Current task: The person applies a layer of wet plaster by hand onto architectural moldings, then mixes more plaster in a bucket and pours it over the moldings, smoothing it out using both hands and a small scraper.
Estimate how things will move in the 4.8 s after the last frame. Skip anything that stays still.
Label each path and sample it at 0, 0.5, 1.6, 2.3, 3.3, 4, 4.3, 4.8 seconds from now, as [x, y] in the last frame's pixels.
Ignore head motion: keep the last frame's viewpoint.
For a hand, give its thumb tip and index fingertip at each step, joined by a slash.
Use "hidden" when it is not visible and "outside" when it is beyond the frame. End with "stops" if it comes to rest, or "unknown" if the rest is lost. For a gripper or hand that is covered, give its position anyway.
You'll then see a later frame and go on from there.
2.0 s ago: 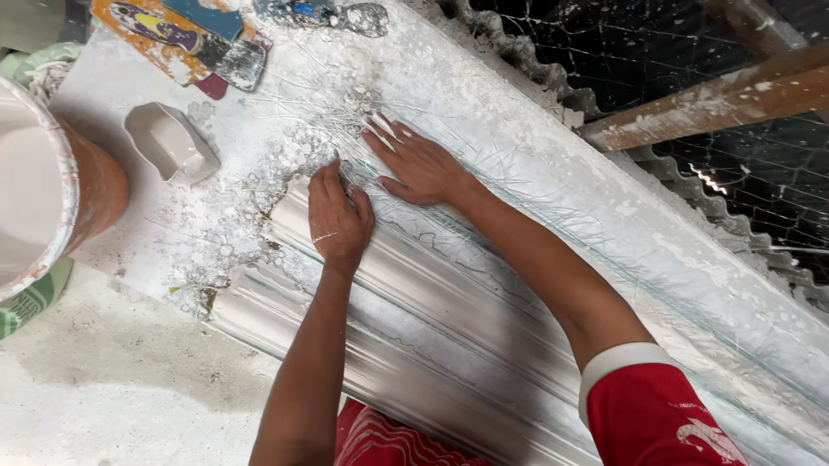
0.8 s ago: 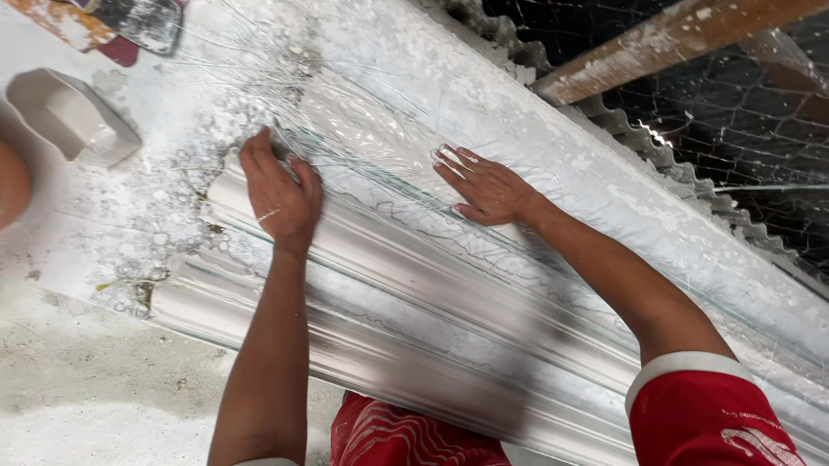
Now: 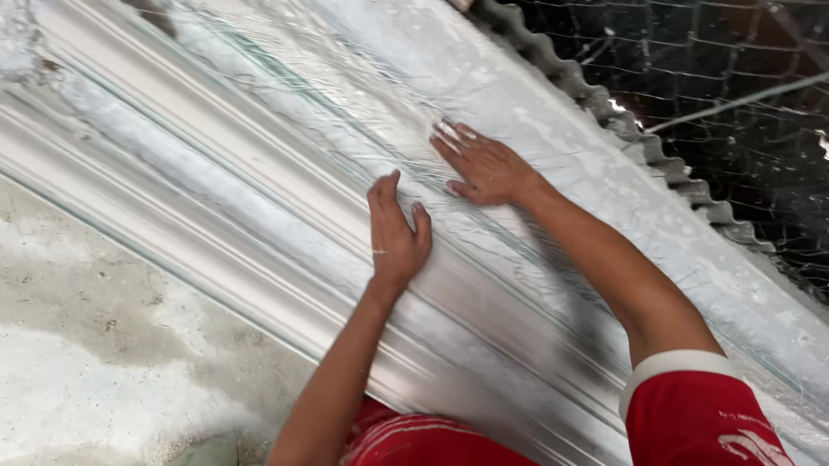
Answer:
left hand: [415, 212]/[398, 177] [446, 227]/[433, 195] [725, 436]/[722, 408] [726, 432]/[723, 412] outside outside outside outside
right hand: [448, 192]/[431, 145] [543, 258]/[524, 213] [694, 370]/[679, 327] [796, 441]/[780, 401] outside outside outside outside

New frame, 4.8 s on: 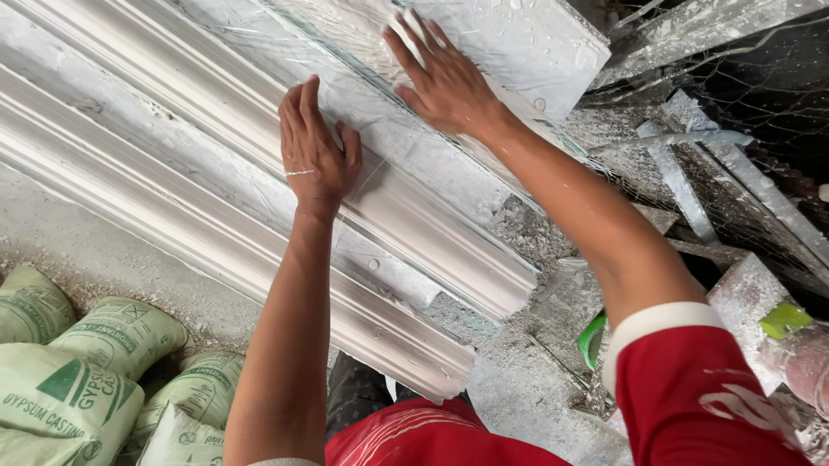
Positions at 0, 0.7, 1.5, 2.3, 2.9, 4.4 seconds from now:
left hand: [338, 135]/[316, 87] [324, 129]/[297, 87] outside outside outside unknown
right hand: [392, 95]/[385, 38] [335, 55]/outside outside outside outside outside

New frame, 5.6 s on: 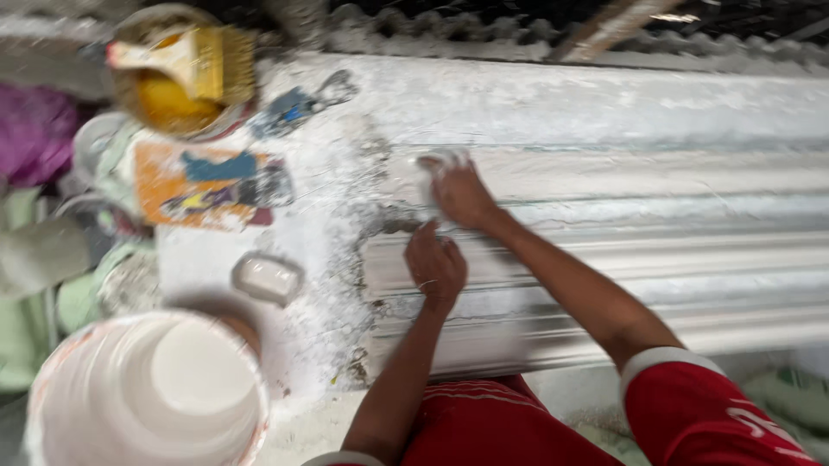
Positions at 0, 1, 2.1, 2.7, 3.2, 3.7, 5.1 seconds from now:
left hand: [445, 243]/[436, 224] [390, 168]/[386, 146] [368, 167]/[396, 158] [492, 146]/[502, 150] [381, 168]/[408, 161] [485, 167]/[508, 161] [735, 170]/[747, 159]
right hand: [424, 188]/[425, 183] [441, 207]/[445, 168] [444, 198]/[455, 167] [499, 181]/[519, 171] [475, 194]/[490, 167] [543, 204]/[560, 179] [791, 200]/[803, 175]

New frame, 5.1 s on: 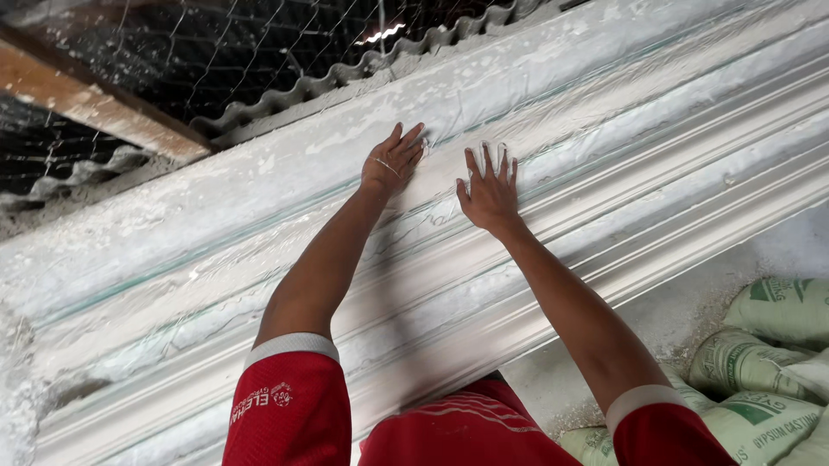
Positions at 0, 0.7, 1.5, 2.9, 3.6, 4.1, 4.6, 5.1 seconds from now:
left hand: [410, 177]/[425, 158] [589, 90]/[597, 76] [754, 18]/[761, 7] outside outside outside outside outside
right hand: [460, 187]/[468, 155] [646, 121]/[647, 89] [804, 32]/[804, 2] outside outside outside outside outside

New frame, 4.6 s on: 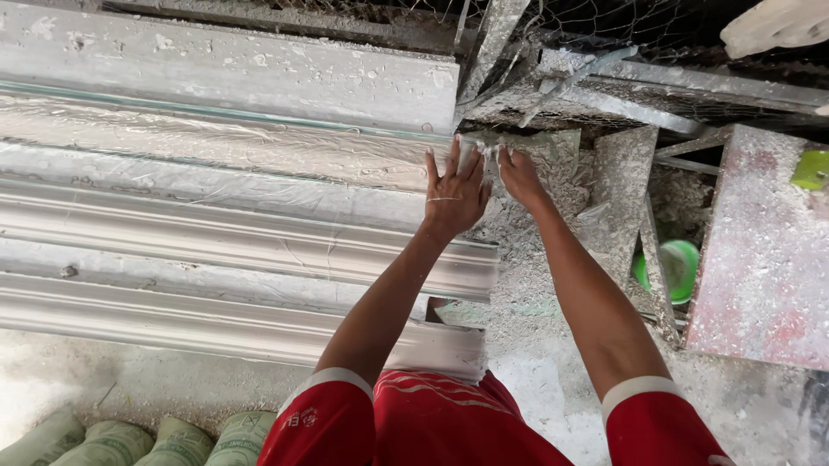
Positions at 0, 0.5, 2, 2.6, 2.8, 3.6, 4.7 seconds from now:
left hand: [493, 189]/[485, 160] [503, 171]/[502, 170] [476, 199]/[461, 172] [477, 227]/[480, 200] [459, 219]/[459, 206] [388, 206]/[369, 187] [16, 145]/[37, 146]
right hand: [496, 140]/[502, 146] [521, 179]/[511, 171] [472, 167]/[474, 163] [474, 171]/[483, 163] [472, 172]/[481, 165] [381, 184]/[362, 150] [22, 144]/outside

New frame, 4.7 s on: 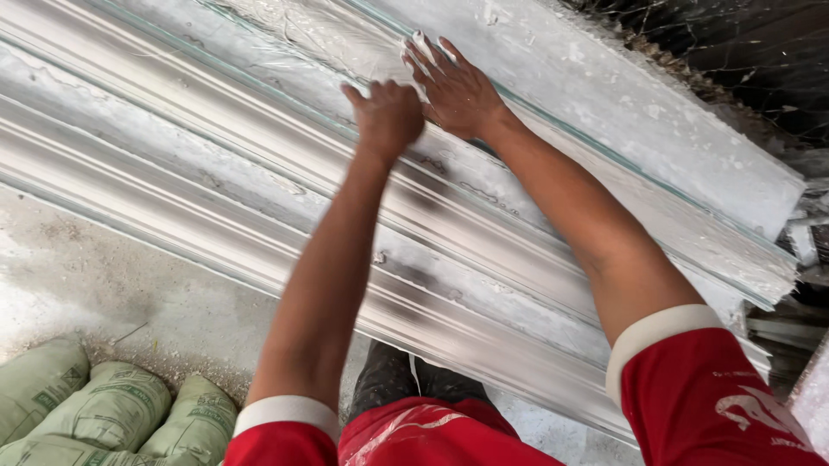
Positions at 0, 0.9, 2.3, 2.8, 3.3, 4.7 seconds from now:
left hand: [411, 109]/[407, 111] [385, 112]/[372, 90] outside outside outside outside
right hand: [412, 109]/[399, 57] [376, 86]/[357, 42] outside outside outside outside

